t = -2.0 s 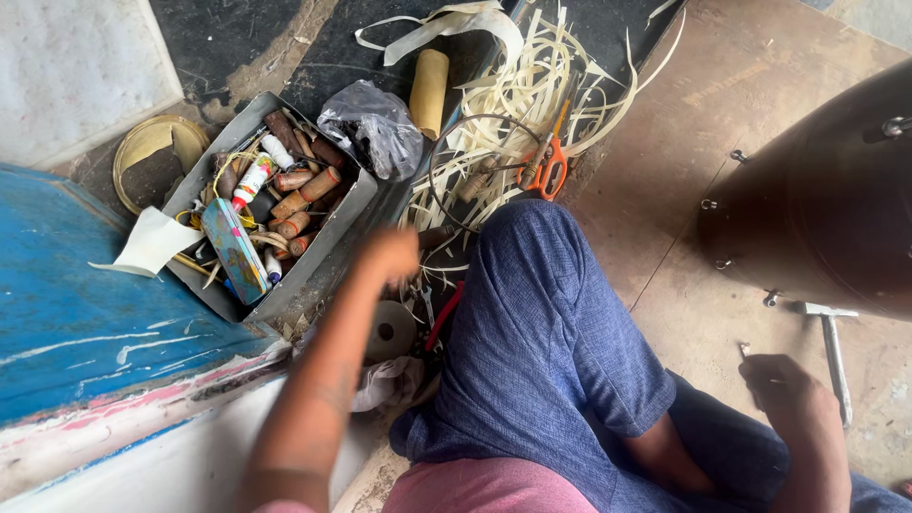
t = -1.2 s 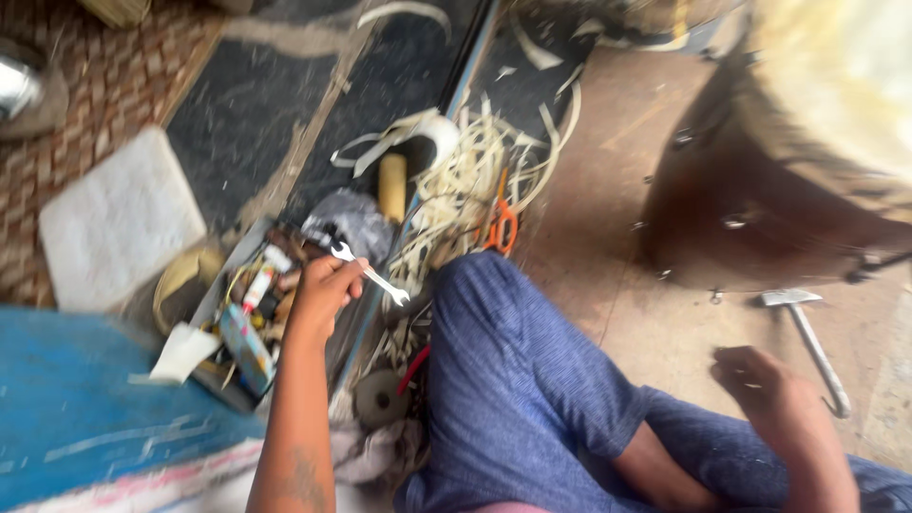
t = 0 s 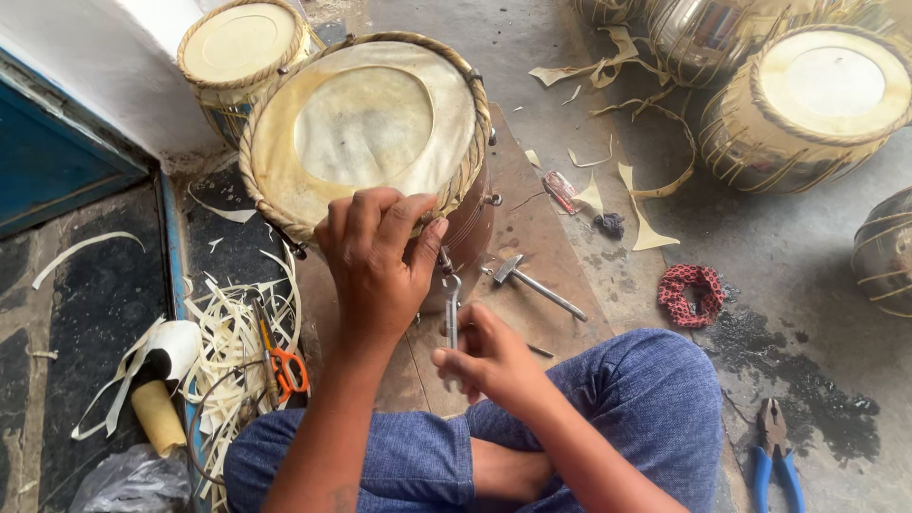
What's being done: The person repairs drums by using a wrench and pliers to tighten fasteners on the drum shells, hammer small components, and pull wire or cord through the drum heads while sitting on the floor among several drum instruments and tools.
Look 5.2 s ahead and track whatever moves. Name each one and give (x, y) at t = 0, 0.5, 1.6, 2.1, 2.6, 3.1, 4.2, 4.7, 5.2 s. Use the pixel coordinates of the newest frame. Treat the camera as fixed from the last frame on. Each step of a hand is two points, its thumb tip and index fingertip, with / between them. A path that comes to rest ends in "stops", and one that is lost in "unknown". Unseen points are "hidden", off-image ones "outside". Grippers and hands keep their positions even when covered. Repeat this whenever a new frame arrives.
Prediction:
small silver open-ended wrench: (452, 328) (457, 281) (399, 337) (447, 301) (413, 309) (450, 303) (455, 312) (398, 348) (438, 353)
large brown drum with hide head: (378, 164) (373, 157) (392, 161) (396, 164) (394, 167) (390, 163) (396, 171) (399, 173) (390, 167)
left hand: (448, 226)/(432, 199) (442, 215)/(424, 194) (420, 256)/(398, 230) (417, 252)/(400, 229) (421, 254)/(395, 234) (421, 249)/(392, 237) (418, 253)/(386, 252) stops
right hand: (437, 353)/(450, 335) (465, 301)/(453, 303) (396, 339)/(404, 332) (468, 297)/(471, 321) (390, 338)/(382, 328) (477, 303)/(474, 327) (465, 332)/(461, 347) (408, 342)/(397, 338) (438, 361)/(434, 362)

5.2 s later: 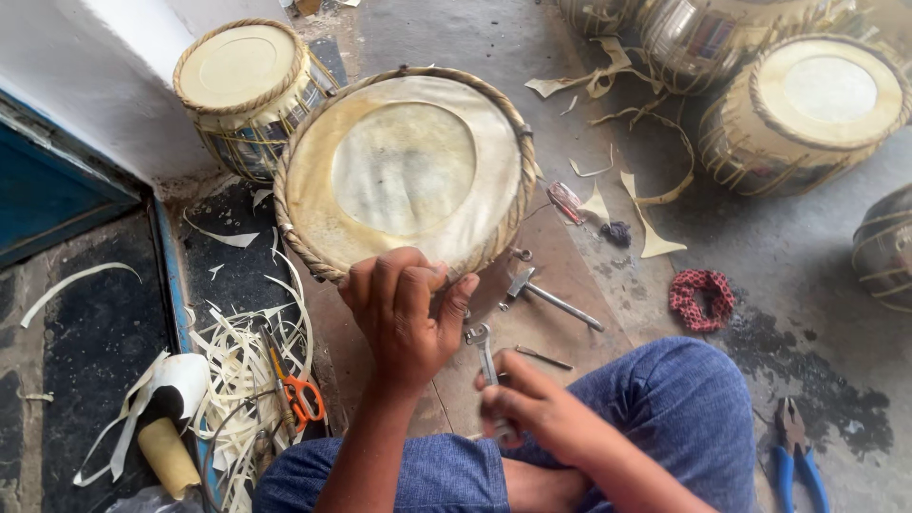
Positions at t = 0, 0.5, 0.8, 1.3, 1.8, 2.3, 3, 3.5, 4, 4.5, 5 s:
small silver open-ended wrench: (492, 376) (462, 340) (464, 333) (492, 326) (448, 352) (485, 326) (472, 338) (441, 375) (480, 342) (437, 352) (482, 342)
left hand: (475, 279)/(442, 281) (475, 284)/(439, 282) (477, 280)/(441, 278) (470, 286)/(435, 283) (466, 275)/(427, 275) (469, 280)/(436, 277) (466, 284)/(431, 281) (463, 282)/(426, 281) (458, 298)/(423, 296) stops
right hand: (487, 383)/(480, 384) (422, 369)/(401, 374) (426, 364)/(405, 363) (512, 326)/(508, 346) (438, 372)/(434, 366) (502, 328)/(505, 352) (474, 356)/(464, 363) (433, 390)/(426, 382) (501, 343)/(499, 367) (413, 377)/(408, 363) (497, 359)/(495, 382)

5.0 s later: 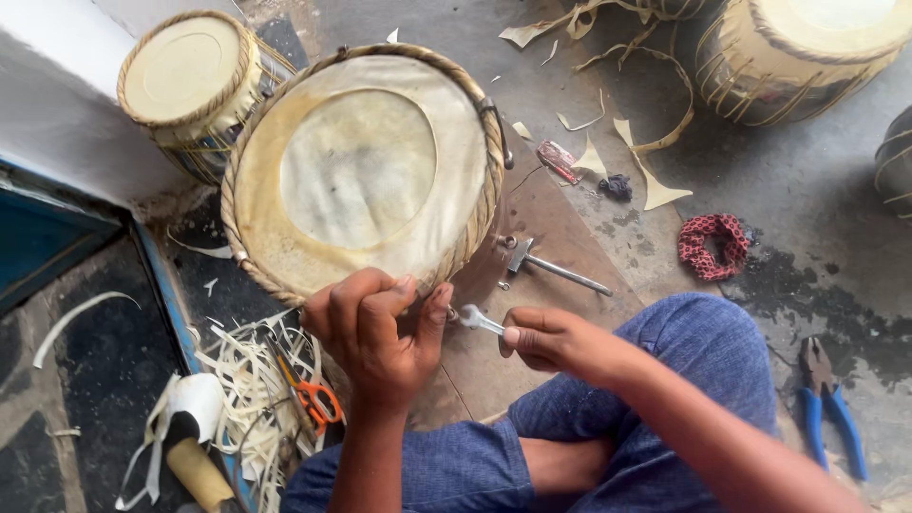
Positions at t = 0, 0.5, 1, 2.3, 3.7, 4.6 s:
small silver open-ended wrench: (489, 325) (454, 331) (492, 349) (449, 321) (466, 352) (411, 394)
large brown drum with hide head: (365, 182) (379, 191) (365, 187) (380, 194) (359, 173) (364, 261)
left hand: (452, 289)/(414, 294) (454, 298)/(415, 302) (452, 293)/(415, 300) (452, 291)/(416, 291) (450, 297)/(412, 301) (433, 323)/(387, 325)
right hand: (507, 341)/(508, 365) (421, 355)/(407, 346) (499, 368)/(498, 382) (421, 352)/(406, 349) (470, 358)/(467, 371) (450, 406)/(456, 395)

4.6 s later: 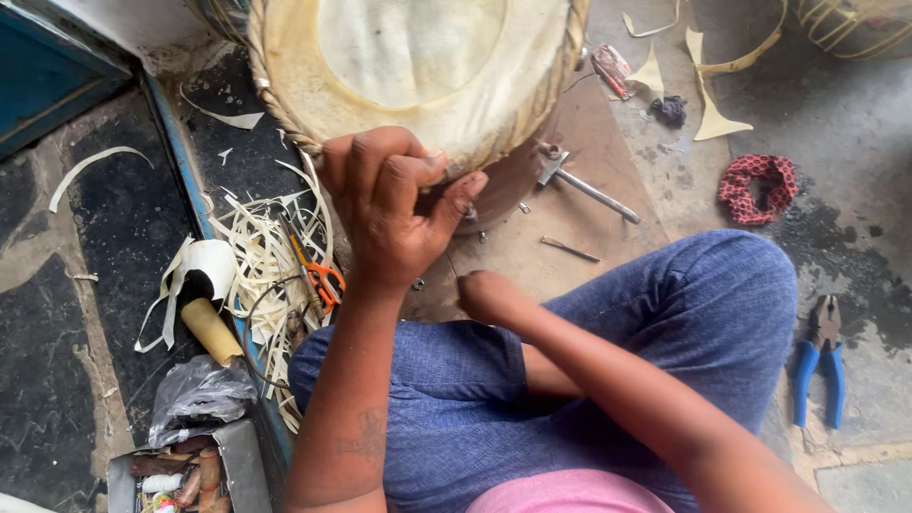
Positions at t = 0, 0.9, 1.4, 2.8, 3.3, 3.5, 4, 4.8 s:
small silver open-ended wrench: (422, 285) (459, 284) (458, 279) (473, 230) (466, 265) (508, 229) (490, 301) (506, 242)
large brown drum with hide head: (420, 93) (419, 65) (418, 65) (408, 66) (410, 75) (409, 64) (402, 66) (389, 79)
left hand: (486, 179)/(436, 174) (489, 192)/(441, 185) (492, 197)/(446, 192) (489, 190)/(447, 188) (491, 190)/(448, 193) (489, 195)/(451, 199) (486, 187)/(442, 188) (495, 191)/(456, 198)
right hand: (459, 301)/(466, 292) (471, 304)/(475, 294) (447, 280)/(448, 265) (428, 257)/(409, 255) (461, 268)/(445, 272) (532, 249)/(526, 269) (476, 309)/(473, 298) (503, 270)/(502, 288)

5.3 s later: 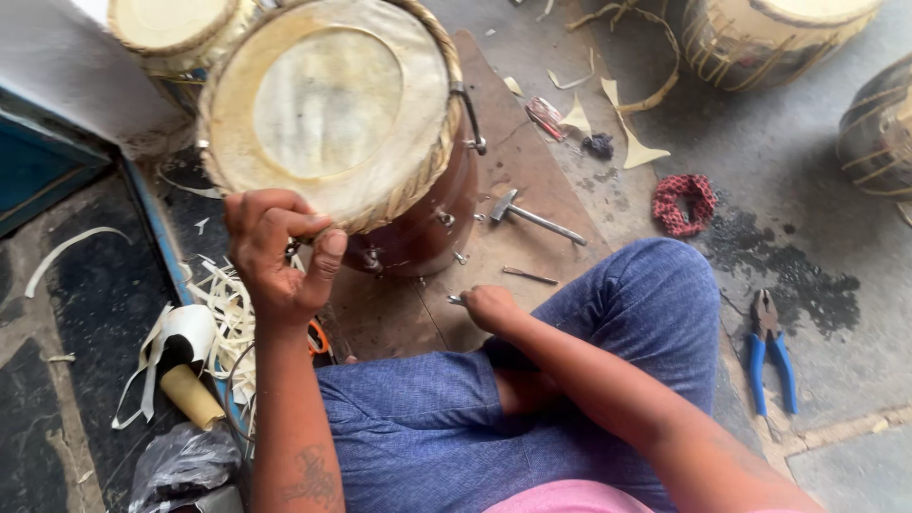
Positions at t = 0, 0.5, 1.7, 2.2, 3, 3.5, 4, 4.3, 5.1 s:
small silver open-ended wrench: (457, 299) (447, 338) stops
large brown drum with hide head: (345, 135) (272, 200) stops
small steel hammer: (537, 219) (503, 235) (516, 233) stops
metal tension hook bolt: hidden hidden hidden (296, 431) (421, 343) stops
left hand: (343, 231)/(318, 225) (116, 469)/(121, 454) (324, 508)/outside (311, 444)/(301, 431) (436, 348)/(427, 348) stops
right hand: (473, 305)/(471, 305) (541, 272)/(544, 260) (528, 267)/(538, 259) (459, 391)/(447, 379) (439, 383)/(444, 360) (442, 379)/(453, 358) (438, 377)/(443, 360) (442, 379)/(444, 364) (444, 383)/(450, 361)

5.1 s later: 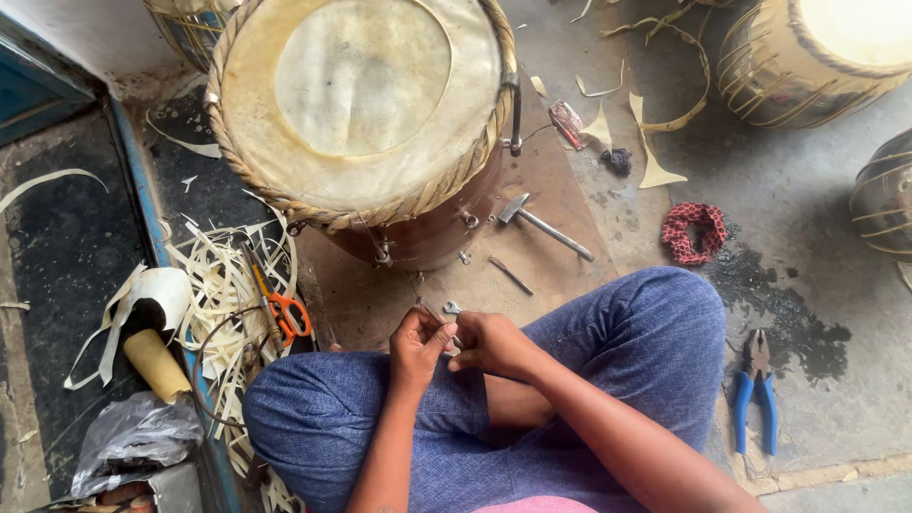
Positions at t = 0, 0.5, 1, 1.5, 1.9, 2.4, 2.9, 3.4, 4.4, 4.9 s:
small steel hammer: (544, 228) (544, 228) (525, 226) (597, 163) (570, 158) (638, 133) (530, 242) (541, 242) stops
metal tension hook bolt: (439, 323) (440, 326) (413, 342) (415, 239) (420, 242) (413, 254) (443, 318) (456, 327) (494, 319) (481, 331)
left hand: (453, 326)/(442, 325) (454, 329)/(443, 330) (422, 337)/(418, 337) (428, 248)/(409, 259) (428, 254)/(413, 267) (422, 272)/(410, 276) (444, 310)/(442, 316) (463, 329)/(434, 286) (490, 388)/(472, 302) (489, 388)/(485, 302)
right hand: (457, 364)/(464, 343) (456, 366)/(461, 348) (531, 243)/(538, 235) (621, 217)/(610, 198) (636, 228)/(606, 156) (634, 193)/(618, 169) (528, 260)/(525, 252) (484, 338)/(483, 331) (483, 354)/(482, 348) (481, 358)/(478, 338)

